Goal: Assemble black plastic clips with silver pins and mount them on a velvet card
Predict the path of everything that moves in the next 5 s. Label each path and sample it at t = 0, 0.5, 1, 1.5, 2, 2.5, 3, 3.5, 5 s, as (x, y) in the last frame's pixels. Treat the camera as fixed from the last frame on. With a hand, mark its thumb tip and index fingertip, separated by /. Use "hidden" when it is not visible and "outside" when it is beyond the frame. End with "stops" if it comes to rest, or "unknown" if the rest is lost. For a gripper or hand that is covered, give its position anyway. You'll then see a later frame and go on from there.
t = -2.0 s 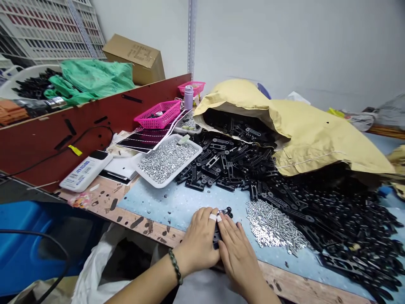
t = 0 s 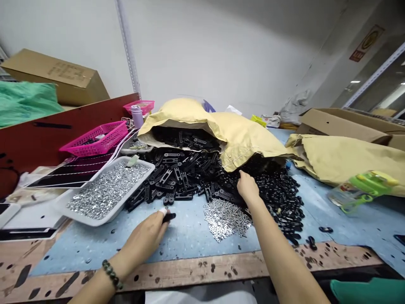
black plastic clip: (168, 217) (148, 238) outside (116, 285) (175, 254) (179, 207) (172, 201) (174, 206) (183, 226)
small black plastic tab: hidden hidden hidden (185, 258) (191, 248) (187, 203) (178, 201) (186, 204) (191, 240)
left hand: (167, 221)/(170, 217) (155, 235)/(160, 233) (134, 268)/(130, 267) (147, 269)/(144, 276) (182, 259)/(180, 265) (182, 210)/(180, 220) (178, 204)/(180, 202) (177, 209)/(179, 205) (197, 206)/(195, 206)
right hand: (239, 179)/(239, 173) (243, 175)/(247, 178) unknown

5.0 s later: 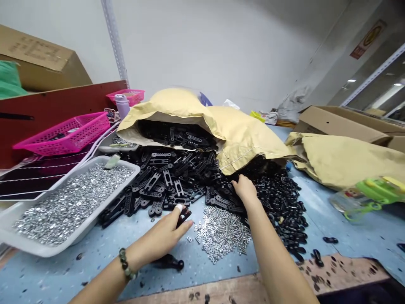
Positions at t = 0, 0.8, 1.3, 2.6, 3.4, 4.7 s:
black plastic clip: (183, 217) (177, 227) (182, 240) (162, 252) stops
black plastic clip: hidden hidden hidden (187, 202) (182, 219) (183, 231)
left hand: (189, 221)/(187, 219) (190, 223)/(184, 230) (188, 238)/(193, 234) (194, 208)/(193, 208) (190, 225)/(192, 223) (184, 228)/(192, 225)
right hand: (236, 177)/(235, 176) (195, 216)/(197, 222) (200, 244)/(197, 238) (234, 181)/(232, 181) (197, 213)/(198, 207) (194, 235)/(192, 234)

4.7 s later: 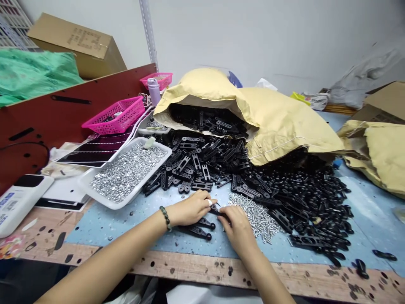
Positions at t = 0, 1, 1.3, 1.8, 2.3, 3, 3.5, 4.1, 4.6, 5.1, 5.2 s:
black plastic clip: (213, 210) (206, 225) stops
black plastic clip: hidden (216, 180) (216, 181) (219, 198) (200, 190) (208, 209) (207, 208) (208, 221) stops
left hand: (211, 207)/(218, 206) (219, 187)/(216, 188) (220, 188)/(216, 191) (221, 204)/(215, 205) (202, 190)/(203, 191) (208, 205)/(213, 206) (208, 204)/(214, 206) (204, 205)/(210, 202) (224, 177)/(227, 180) (222, 180)/(222, 180) (224, 182)/(223, 182)
right hand: (220, 215)/(218, 214) (263, 173)/(262, 170) (260, 173)/(256, 172) (224, 188)/(218, 186) (217, 208)/(215, 202) (219, 212)/(213, 212) (218, 215)/(212, 213) (227, 182)/(220, 180) (260, 175)/(254, 172) (270, 177)/(265, 171) (268, 177)/(263, 172)

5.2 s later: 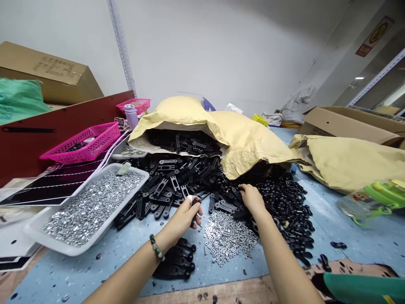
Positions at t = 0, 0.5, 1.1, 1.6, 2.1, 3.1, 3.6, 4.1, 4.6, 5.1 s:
black plastic clip: (196, 203) (189, 205) (196, 218) (196, 213) (183, 210) (195, 223) (186, 228) (177, 233) (184, 235) hidden
left hand: (201, 202)/(202, 203) (196, 205)/(196, 206) (201, 226)/(201, 217) (196, 216)/(192, 220) (186, 211)/(186, 212) (194, 218)/(196, 223) (203, 228)/(208, 224) (227, 219)/(230, 223) (178, 231)/(180, 232) (179, 245)/(183, 250)
right hand: (243, 191)/(239, 187) (242, 189)/(238, 186) (203, 203)/(200, 206) (206, 200)/(203, 197) (206, 218)/(200, 216) (202, 225)/(199, 226) (236, 227)/(233, 221) (238, 226)/(234, 226) (198, 234)/(192, 237) (190, 235)/(186, 242)

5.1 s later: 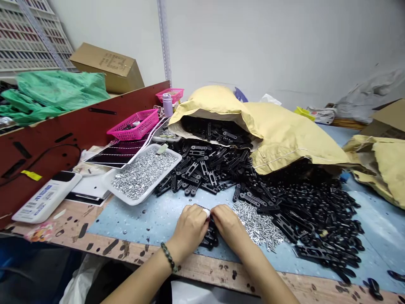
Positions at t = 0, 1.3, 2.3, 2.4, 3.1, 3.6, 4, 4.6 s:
left hand: (206, 219)/(209, 224) (220, 208)/(223, 209) (205, 233)/(211, 237) (205, 233)/(213, 228) (201, 227)/(200, 202) (200, 225)/(201, 204) (199, 228)/(200, 203) (193, 258)/(203, 270)
right hand: (215, 213)/(211, 219) (240, 233)/(239, 236) (231, 222)/(224, 219) (231, 221)/(222, 218) (231, 220)/(228, 224) (207, 241)/(200, 244) (210, 242)/(204, 238) (210, 259)/(206, 247)

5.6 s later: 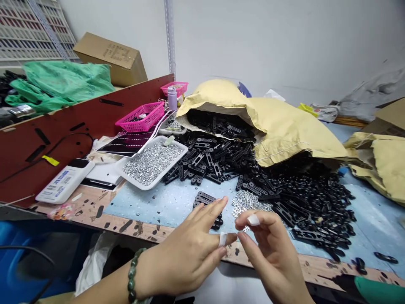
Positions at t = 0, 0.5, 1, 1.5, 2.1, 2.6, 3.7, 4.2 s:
green electric screwdriver: (382, 292) (382, 292) (375, 273) (371, 263) (265, 174) (248, 170) (241, 184) (227, 178)
left hand: (221, 250)/(230, 245) (219, 256)/(234, 246) (207, 244)/(226, 217) (208, 229)/(212, 195) (207, 225)/(209, 195) stops
right hand: (244, 230)/(246, 224) (241, 225)/(248, 212) unknown

